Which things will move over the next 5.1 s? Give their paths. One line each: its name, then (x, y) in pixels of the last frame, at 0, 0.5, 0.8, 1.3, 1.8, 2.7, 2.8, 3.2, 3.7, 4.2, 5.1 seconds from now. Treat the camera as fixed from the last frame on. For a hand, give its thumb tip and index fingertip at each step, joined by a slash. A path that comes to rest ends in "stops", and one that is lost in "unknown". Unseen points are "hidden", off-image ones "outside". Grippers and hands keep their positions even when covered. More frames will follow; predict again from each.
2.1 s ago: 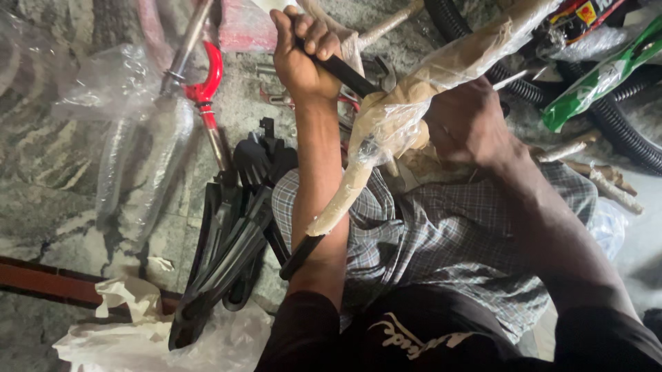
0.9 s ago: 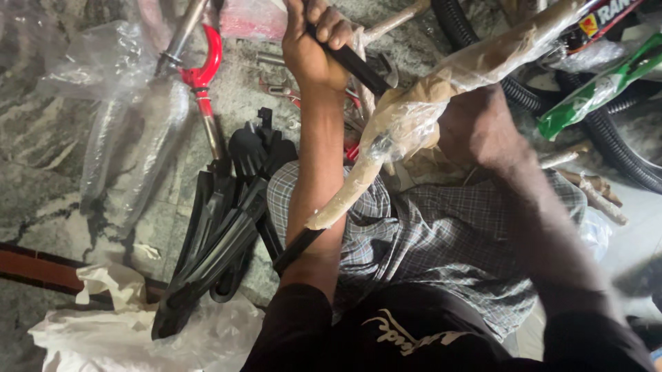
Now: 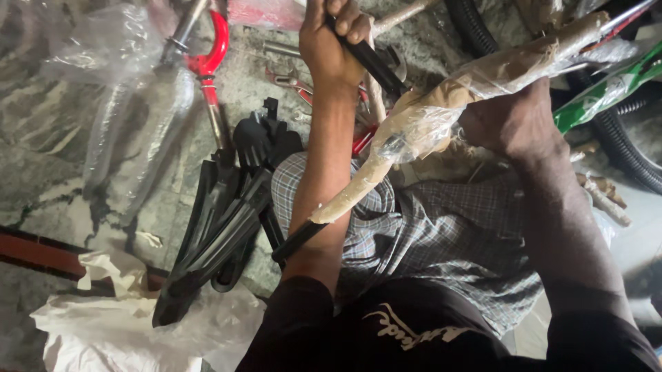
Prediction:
wrapped bicycle handlebar with black stem: (419, 124) (415, 125) (414, 121) (408, 118) (440, 130) (428, 99) (429, 99) (424, 98) (422, 94) stops
thin metal hex key: hidden hidden (531, 95) hidden hidden hidden hidden (441, 173) stops
left hand: outside/(323, 7) outside/(322, 6) outside/(320, 6) outside outside outside stops
right hand: (465, 99)/(469, 86) (456, 117)/(464, 90) (455, 130)/(464, 138) (396, 159)/(398, 136) (402, 153)/(409, 137) (401, 107)/(395, 105) (404, 102)/(397, 106) (395, 112)/(387, 113) (409, 106)/(394, 105) (397, 106)/(401, 98) (386, 112)/(383, 112)

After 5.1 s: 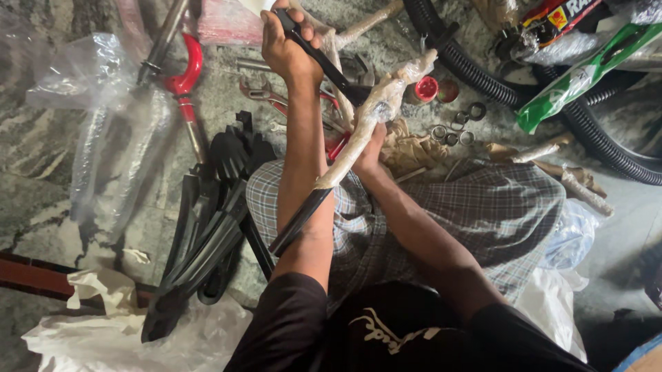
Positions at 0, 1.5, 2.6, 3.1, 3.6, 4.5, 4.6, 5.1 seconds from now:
wrapped bicycle handlebar with black stem: (384, 100) hidden hidden hidden hidden (350, 83) (352, 76) (354, 88)
silver wrench: hidden hidden hidden hidden (377, 126) (344, 140) (345, 137) (417, 96)
right hand: (357, 121)/(356, 121) (359, 104)/(355, 100) (321, 156)/(315, 146) (316, 144)/(321, 140) (371, 123)/(370, 123) (357, 126)/(344, 146) (351, 143)/(335, 156) (389, 118)/(396, 124)

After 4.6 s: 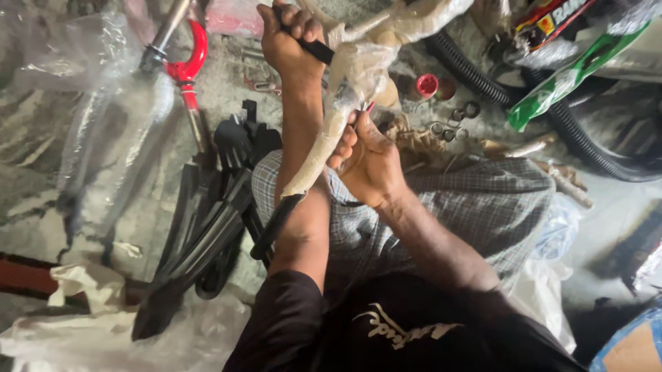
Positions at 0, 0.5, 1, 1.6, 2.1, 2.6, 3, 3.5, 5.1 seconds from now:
wrapped bicycle handlebar with black stem: (360, 70) (361, 82) (365, 93) (377, 93) (392, 93) (385, 94) (388, 97) (380, 93) hidden
silver wrench: (360, 122) (429, 82) hidden hidden (342, 187) hidden hidden hidden hidden
left hand: (258, 16)/(278, 12) (258, 24)/(277, 21) (266, 18)/(286, 15) (266, 18)/(285, 15) (272, 13)/(294, 13) (270, 14)/(291, 14) (275, 12)/(295, 19) (278, 18)/(294, 29) unknown
right hand: (366, 127)/(349, 140) (402, 104)/(409, 109) (380, 115)/(376, 112) (433, 111)/(429, 110) (359, 145)/(346, 150) (423, 106)/(421, 95) (389, 125)/(366, 131) (419, 100)/(418, 104) (385, 130)/(395, 125)

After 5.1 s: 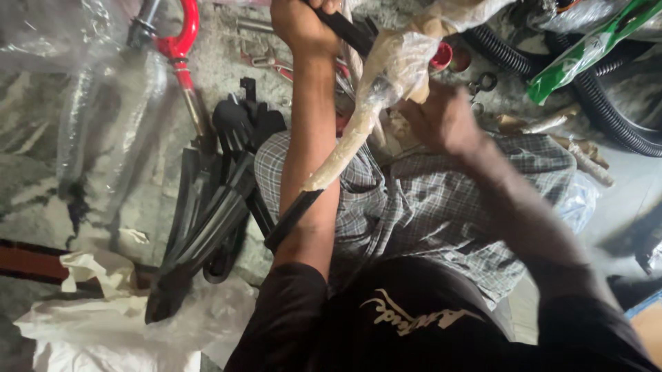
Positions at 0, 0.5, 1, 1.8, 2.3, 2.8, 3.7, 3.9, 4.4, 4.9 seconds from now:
wrapped bicycle handlebar with black stem: hidden (395, 78) (392, 71) (394, 74) (395, 76) (398, 80) (404, 89) (397, 91) (395, 74) (406, 89)
right hand: (397, 110)/(408, 103) (373, 111)/(359, 108) (429, 99)/(426, 90) (382, 123)/(382, 109) (432, 79)/(434, 70) (368, 131)/(358, 160) (435, 89)/(429, 60) (415, 93)/(400, 83) (427, 95)/(435, 98) (436, 91)/(436, 88)

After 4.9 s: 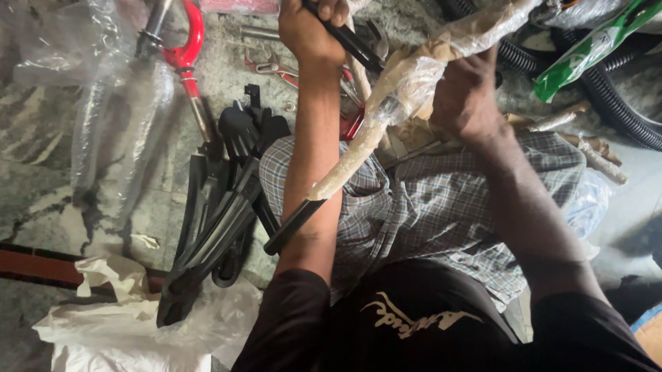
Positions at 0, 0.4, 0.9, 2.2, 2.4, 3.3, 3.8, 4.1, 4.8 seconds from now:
wrapped bicycle handlebar with black stem: (408, 87) (402, 92) (401, 75) (410, 91) (412, 90) (412, 89) (419, 101) (415, 101) (421, 110)
left hand: outside outside outside/(306, 1) outside outside outside outside outside outside
right hand: (438, 88)/(438, 84) (397, 105)/(388, 96) (406, 111)/(410, 96) (423, 98)/(421, 83) (394, 130)/(388, 109) (395, 113)/(376, 108) (424, 103)/(417, 87) (411, 106)/(416, 79) (386, 139)/(393, 112)

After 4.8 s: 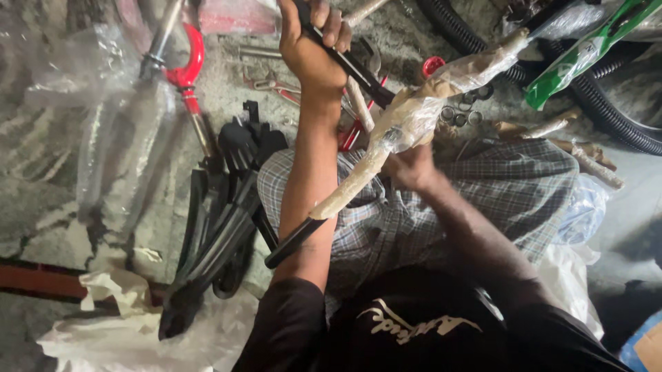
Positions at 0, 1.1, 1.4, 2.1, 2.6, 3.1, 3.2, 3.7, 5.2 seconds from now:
wrapped bicycle handlebar with black stem: (410, 118) (411, 117) (402, 110) (406, 118) (415, 127) (425, 137) (423, 141) (420, 152) outside
silver wrench: hidden hidden hidden hidden hidden (438, 158) (442, 156) (429, 189) (391, 122)
left hand: outside/(310, 9) (295, 13)/(312, 29) (280, 9)/(301, 23) (283, 12)/(308, 25) unknown
right hand: (379, 147)/(385, 121) (400, 127)/(383, 142) (404, 133)/(395, 123) (423, 109)/(421, 88) (411, 134)/(381, 137) (465, 144)/(421, 130) (449, 148)/(418, 132) (418, 188)/(413, 169) (387, 123)/(388, 114)

